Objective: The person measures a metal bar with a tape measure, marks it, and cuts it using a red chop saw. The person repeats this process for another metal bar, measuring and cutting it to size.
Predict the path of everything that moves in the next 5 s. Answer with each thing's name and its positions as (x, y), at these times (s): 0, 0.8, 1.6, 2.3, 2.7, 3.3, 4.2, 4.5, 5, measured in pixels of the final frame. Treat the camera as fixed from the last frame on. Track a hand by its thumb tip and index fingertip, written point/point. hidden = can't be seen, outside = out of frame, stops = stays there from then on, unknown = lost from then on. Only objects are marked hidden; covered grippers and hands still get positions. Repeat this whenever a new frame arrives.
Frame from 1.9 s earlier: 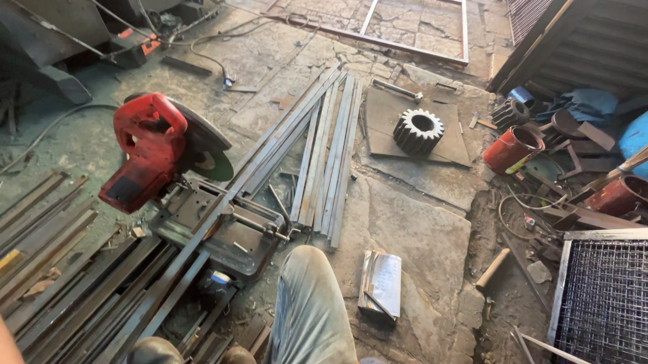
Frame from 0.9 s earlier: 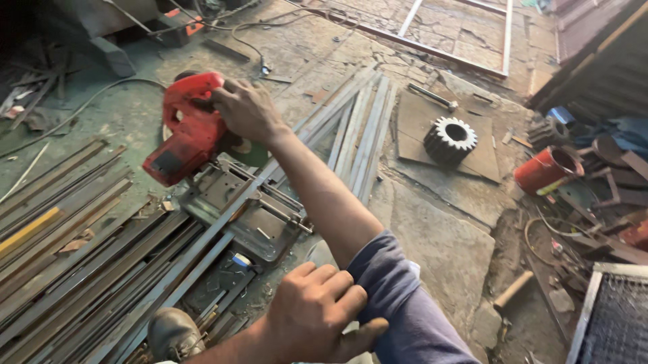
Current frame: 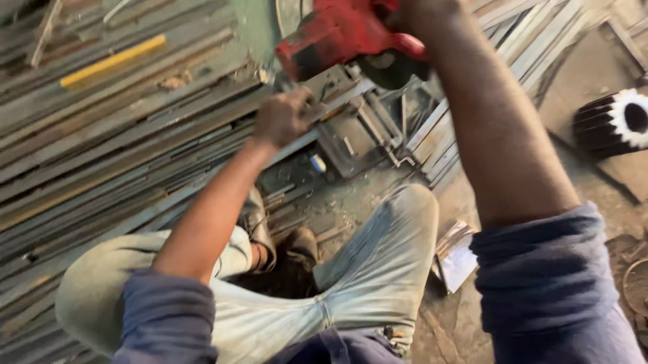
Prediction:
red chop saw: (349, 35) (340, 60) (340, 67) (341, 79) (342, 72) (352, 75) (343, 65) stops
long steel bar: (309, 116) (275, 142) (271, 143) (270, 149) (270, 151) (272, 154) (267, 147) stops
left hand: (321, 114)/(308, 105) (242, 166)/(225, 162) (236, 168)/(221, 171) (238, 171)/(224, 173) (241, 180)/(224, 171) (246, 182)/(237, 165) (237, 176)/(226, 167) stops
right hand: (381, 26)/(405, 11) (382, 77)/(387, 75) (383, 87)/(387, 78) (388, 94)/(390, 84) (391, 101)/(393, 91) (400, 106)/(404, 95) (385, 92)/(398, 80) (385, 92)/(399, 80) (384, 98)/(398, 86)

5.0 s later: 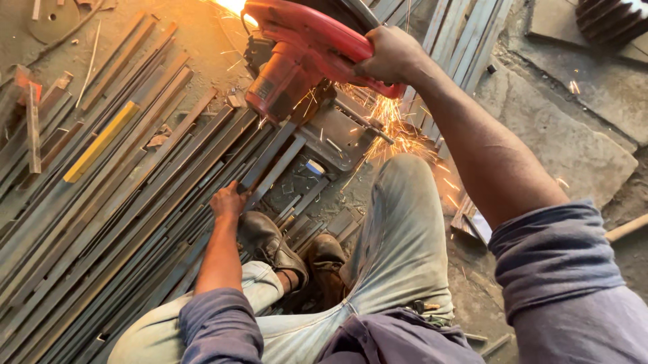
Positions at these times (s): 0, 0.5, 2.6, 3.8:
red chop saw: (309, 53) (314, 59) (226, 56) (262, 14)
long steel bar: (267, 157) (269, 157) (264, 169) (273, 149)
left hand: (250, 192)/(237, 184) (251, 192)/(239, 185) (232, 190)/(221, 182) (254, 181)/(244, 193)
right hand: (357, 75)/(369, 55) (361, 79)/(371, 60) (236, 59)/(226, 55) (337, 147)/(338, 134)

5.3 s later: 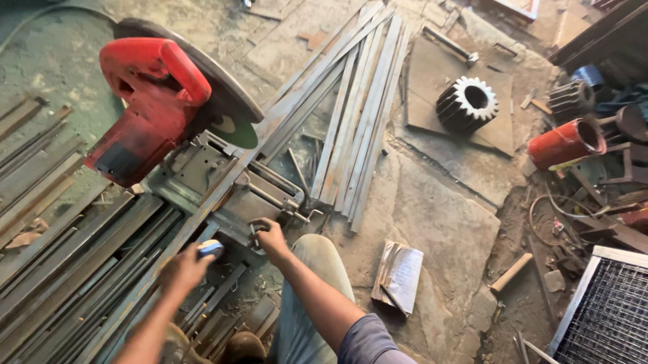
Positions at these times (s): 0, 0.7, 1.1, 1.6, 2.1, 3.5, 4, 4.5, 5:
blue and white tape measure: (209, 250) (196, 291) (204, 313) (199, 313) (153, 327) (140, 322) (170, 303) (182, 298) (156, 317)
small white chalk stick: (253, 234) (227, 276) (237, 294) (239, 294) hidden hidden hidden hidden hidden
left hand: (212, 257)/(198, 246) (201, 285)/(187, 265) (225, 291)/(198, 276) (217, 285)/(206, 268) (177, 301)/(174, 290) (166, 292)/(159, 285) (187, 282)/(180, 281) (201, 279)/(190, 277) (177, 288)/(170, 289)
right hand: (254, 234)/(250, 224) (217, 250)/(208, 267) (213, 283)/(212, 279) (217, 285)/(217, 283) (319, 168)/(321, 177) (342, 160)/(339, 163) (231, 246)/(231, 248) (243, 228)/(241, 234) (264, 195)/(263, 191)

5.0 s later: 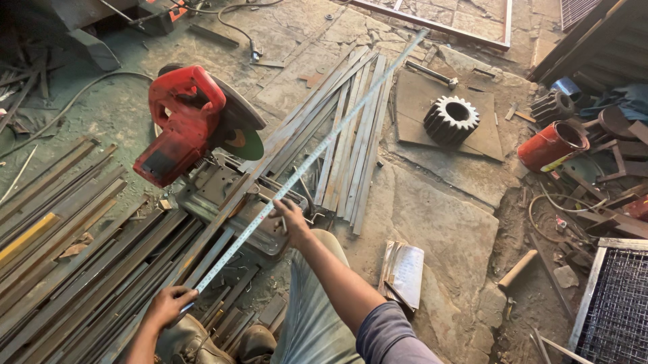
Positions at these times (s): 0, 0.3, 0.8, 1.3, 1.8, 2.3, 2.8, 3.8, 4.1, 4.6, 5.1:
blue and white tape measure: (185, 299) (183, 299) (179, 300) (175, 300) (175, 301) (175, 300) (174, 300) (165, 306) (168, 303) (169, 303) (162, 309)
left hand: (202, 289)/(195, 292) (198, 289)/(191, 295) (192, 289)/(186, 297) (189, 288)/(182, 296) (188, 289)/(181, 297) (187, 290)/(180, 298) (187, 289)/(179, 296) (179, 296)/(171, 301) (181, 296)/(174, 301) (181, 295)/(173, 301) (175, 300)/(165, 301)
right hand: (277, 202)/(276, 200) (268, 221)/(268, 220) (266, 225)/(265, 226) stops

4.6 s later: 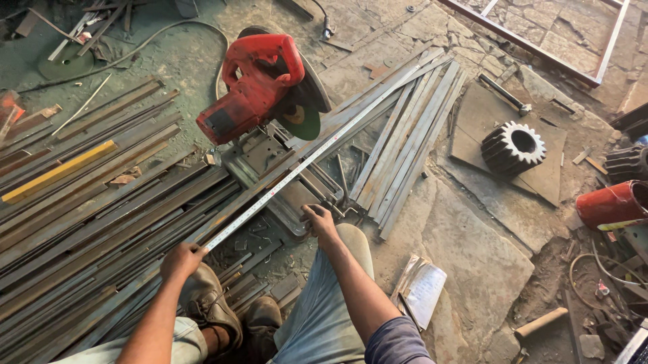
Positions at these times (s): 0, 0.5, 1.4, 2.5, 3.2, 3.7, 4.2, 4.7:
blue and white tape measure: (196, 253) (189, 256) (193, 252) (177, 254) (172, 264) (176, 265) (179, 266) (187, 263)
small white chalk stick: hidden hidden hidden hidden hidden hidden (246, 234) (223, 230)
left hand: (209, 248)/(200, 252) (202, 251)/(193, 250) (204, 248)/(195, 249) (188, 248)/(175, 251) (185, 258)/(173, 257) (186, 258)/(176, 263) (189, 258)/(178, 261) (185, 258)/(184, 259)
right hand: (304, 207)/(302, 208) (305, 207)/(303, 209) (307, 209)/(304, 209) (313, 218)/(317, 203) (311, 226)/(302, 215) (305, 217)/(301, 215) (251, 237)/(242, 226) (226, 231)/(222, 230)

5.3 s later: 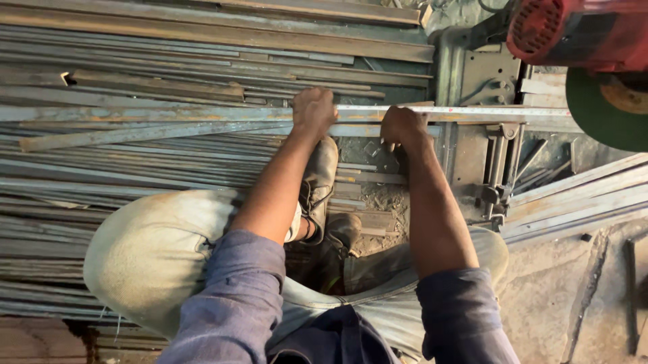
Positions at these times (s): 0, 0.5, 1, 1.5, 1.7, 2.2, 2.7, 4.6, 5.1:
red chop saw: (592, 42) (592, 42) (592, 42) (592, 42) (592, 42) (592, 42) (592, 42) hidden (569, 49)
long steel bar: (354, 116) (354, 116) (354, 116) (354, 116) (354, 116) (354, 116) (354, 116) (401, 101) (377, 99)
blue and white tape measure: (326, 109) (324, 109) (337, 86) (362, 111) (346, 128) (339, 134) (358, 138) (396, 152) (396, 152)
left hand: (335, 109)/(328, 102) (340, 114)/(328, 101) (358, 101)/(347, 86) (387, 130)/(375, 122) (374, 147)/(365, 137) (369, 158)/(372, 133) (393, 155)/(386, 130) (339, 106)/(344, 82) (315, 104)/(302, 79)
right hand: (388, 120)/(389, 122) (450, 165)/(453, 157) (429, 164)/(448, 152) (468, 159)/(463, 151) (492, 169)/(483, 159) (506, 195)/(488, 182) (423, 154)/(393, 155) unknown

